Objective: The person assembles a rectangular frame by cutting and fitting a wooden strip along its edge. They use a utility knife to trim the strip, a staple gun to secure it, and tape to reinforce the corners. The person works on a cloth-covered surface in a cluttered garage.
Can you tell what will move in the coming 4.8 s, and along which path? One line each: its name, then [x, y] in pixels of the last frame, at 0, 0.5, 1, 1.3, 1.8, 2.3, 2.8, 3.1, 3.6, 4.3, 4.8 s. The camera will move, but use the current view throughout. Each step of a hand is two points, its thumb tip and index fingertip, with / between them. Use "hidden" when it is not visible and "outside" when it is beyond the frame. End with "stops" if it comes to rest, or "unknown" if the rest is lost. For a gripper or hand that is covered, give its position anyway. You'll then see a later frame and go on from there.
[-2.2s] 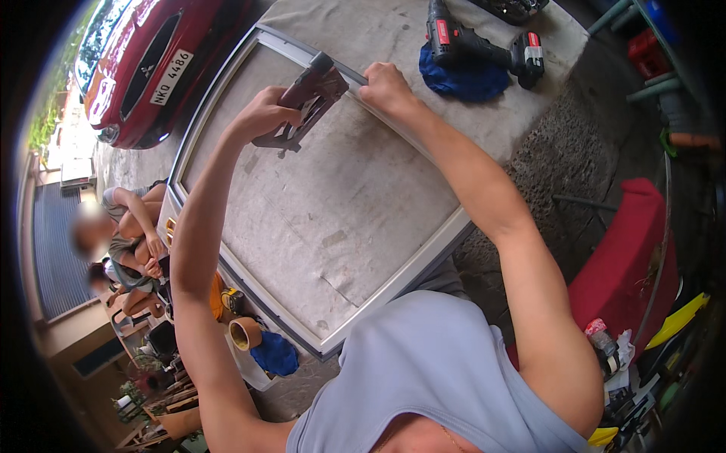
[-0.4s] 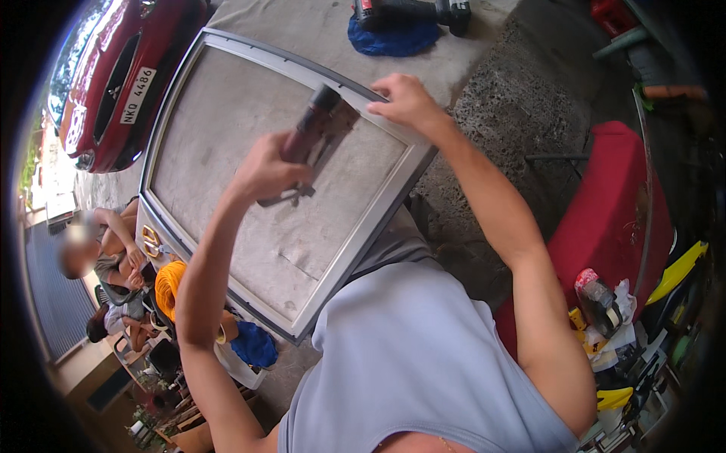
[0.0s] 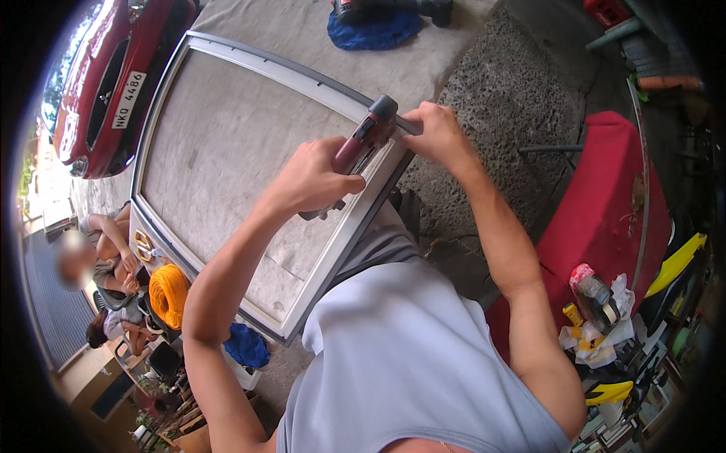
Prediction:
dark red staple gun: [356, 153] [377, 153] [293, 190] [280, 173] [184, 50] [182, 51] [165, 82] [164, 89] [153, 118] [145, 137] [144, 161]
left hand: [355, 187]/[346, 167] [369, 182]/[358, 175] [302, 221]/[299, 199] [249, 164]/[261, 153] [183, 62]/[180, 57] [182, 64]/[181, 59] [165, 100]/[167, 92] [167, 97]/[166, 91] [156, 129]/[155, 120] [152, 138]/[147, 127] [147, 166]/[144, 157]
right hand: [402, 137]/[400, 115] [402, 134]/[412, 125] [378, 137]/[378, 120] [283, 189]/[290, 183] [181, 58]/[186, 59] [172, 55]/[178, 55] [153, 87]/[158, 87] [152, 98]/[158, 98] [144, 128]/[150, 126] [131, 153]/[138, 149] [131, 176]/[136, 173]

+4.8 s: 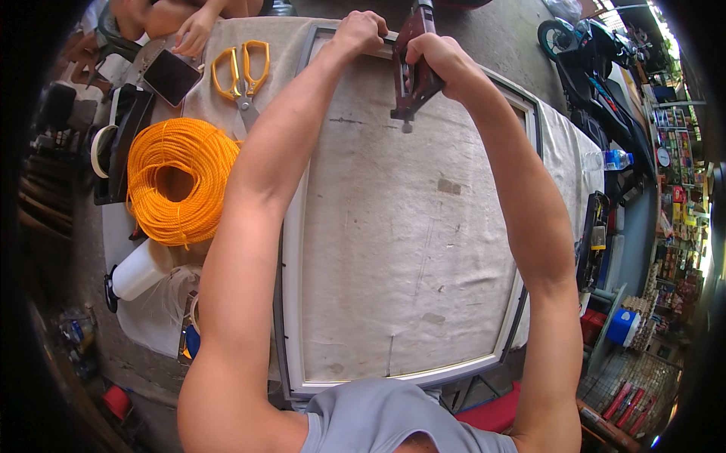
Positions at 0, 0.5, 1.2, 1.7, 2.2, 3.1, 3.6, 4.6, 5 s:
dark red staple gun: [415, 63] [375, 51] [378, 67] [430, 243] stops
white and grey rectangular frame: [414, 210] [414, 210] [414, 210] [414, 210] [421, 227] [401, 242] [437, 249] [460, 276] [439, 289]
left hand: [372, 41]/[382, 31] [334, 31]/[342, 16] [334, 33]/[334, 28] [388, 56]/[392, 32] [397, 70]/[399, 37] [298, 374]/[266, 372] [287, 346]/[258, 348] [363, 51]/[388, 7] [262, 95]/[283, 54]
right hand: [409, 51]/[407, 57] [364, 39]/[365, 44] [377, 78]/[375, 75] [412, 297]/[435, 274] [435, 375]/[428, 382] [492, 217]/[512, 202] [537, 263]/[553, 255] [477, 388]/[474, 382] [476, 376]/[465, 373]

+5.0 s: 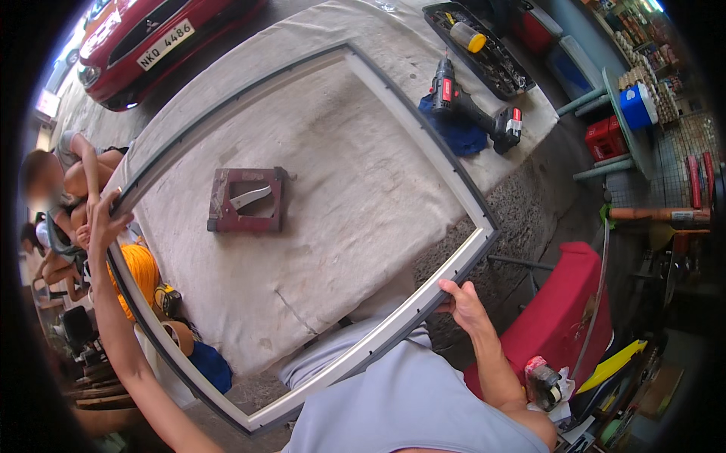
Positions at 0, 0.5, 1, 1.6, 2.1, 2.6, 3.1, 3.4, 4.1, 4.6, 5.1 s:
dark red staple gun: [247, 200] [247, 200] [247, 200] [247, 200] [247, 200] [247, 200] [247, 200] [247, 200] [238, 175] [267, 316] [290, 352]
white and grey rectangular frame: [301, 226] [302, 230] [300, 231] [311, 227] [316, 226] [337, 175] [331, 188] [324, 176] stops
black and red cordless drill: [470, 108] [464, 103] [519, 105] [515, 91] [518, 90] [518, 90] [516, 89] [519, 85] hidden hidden [242, 288]
left hand: [124, 217]/[116, 193] [131, 230]/[122, 206] [135, 238]/[126, 216] [138, 237]/[128, 214] [139, 234]/[130, 210] [164, 171]/[158, 139] [169, 204]/[149, 189] [207, 271]/[189, 268] [264, 338]/[256, 330] [267, 344]/[264, 337] [269, 346]/[267, 341]
right hand: [443, 279]/[437, 283] [470, 122]/[465, 98] [513, 116]/[520, 94] [507, 96]/[520, 73] [422, 168]/[442, 140] [458, 106]/[468, 89] [509, 94]/[514, 74] [515, 86]/[525, 70] [251, 178]/[239, 170] [296, 329]/[283, 311] [313, 351]/[302, 335]

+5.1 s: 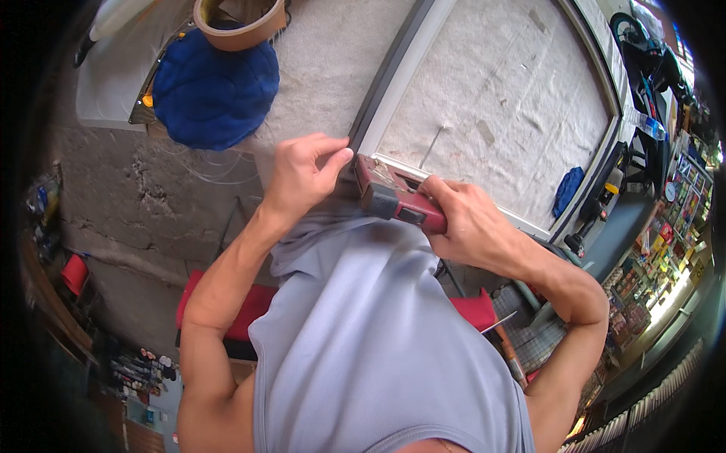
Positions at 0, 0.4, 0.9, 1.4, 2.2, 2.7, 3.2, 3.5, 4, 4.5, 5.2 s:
dark red staple gun: [399, 198] [456, 143] [451, 99] [496, 22] outside outside outside outside hidden hidden hidden
white and grey rectangular frame: [499, 113] [499, 113] [499, 113] [499, 113] [499, 113] [499, 113] [499, 113] [499, 113] [499, 113] [499, 113] [506, 99]
brown tape roll: [240, 16] [240, 16] [240, 16] [240, 16] [240, 16] [240, 16] [240, 16] [240, 16] [240, 16] outside [361, 81]
left hand: [346, 152]/[344, 142] [357, 138]/[352, 108] [385, 83]/[378, 74] [424, 17]/outside outside outside outside outside [392, 100]/[376, 66] [266, 25]/[243, 16] [355, 117]/[358, 98]
right hand: [434, 226]/[428, 196] [478, 184]/[465, 143] [484, 135]/[478, 118] [521, 64]/[509, 46] [541, 7]/outside outside outside outside unknown

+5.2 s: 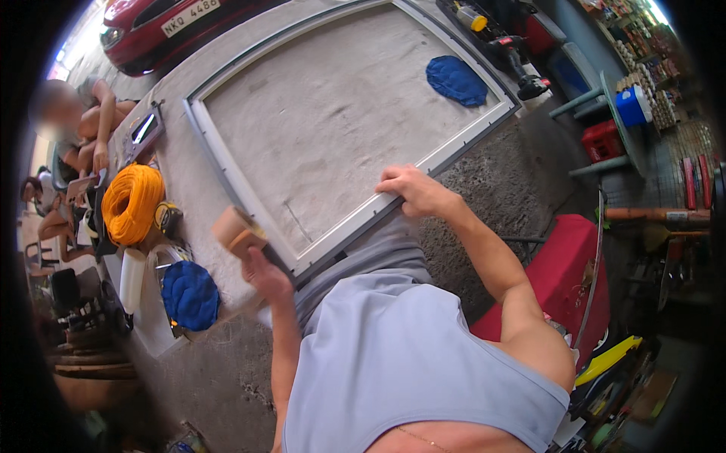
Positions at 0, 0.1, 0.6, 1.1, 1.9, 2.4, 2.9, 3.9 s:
brown tape roll: [239, 232] [254, 228] [283, 216] [292, 252] [221, 173] [205, 125] [207, 126] [216, 126]
left hand: [254, 250]/[249, 240] [268, 245]/[259, 237] [294, 243]/[285, 222] [284, 250]/[275, 246] [197, 123]/[192, 119] [203, 94]/[198, 93] [201, 97]/[198, 93] [217, 69]/[212, 84]
right hand: [407, 205]/[382, 193] [407, 198]/[381, 184] [304, 255]/[294, 237] [316, 285]/[315, 267] [222, 203]/[223, 184] [188, 136]/[195, 128] [186, 137]/[196, 127] [197, 129]/[201, 135]

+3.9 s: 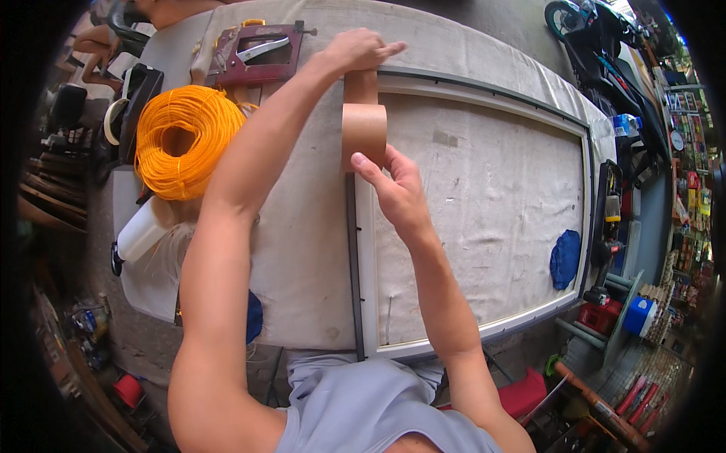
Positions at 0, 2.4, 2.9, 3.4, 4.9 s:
brown tape roll: [364, 137] [364, 386] [364, 387] [366, 383] [362, 372]
right hand: [359, 155]/[353, 155] [362, 383]/[358, 376] [364, 383]/[360, 377] [362, 374]/[358, 369] [383, 352]/[376, 346]

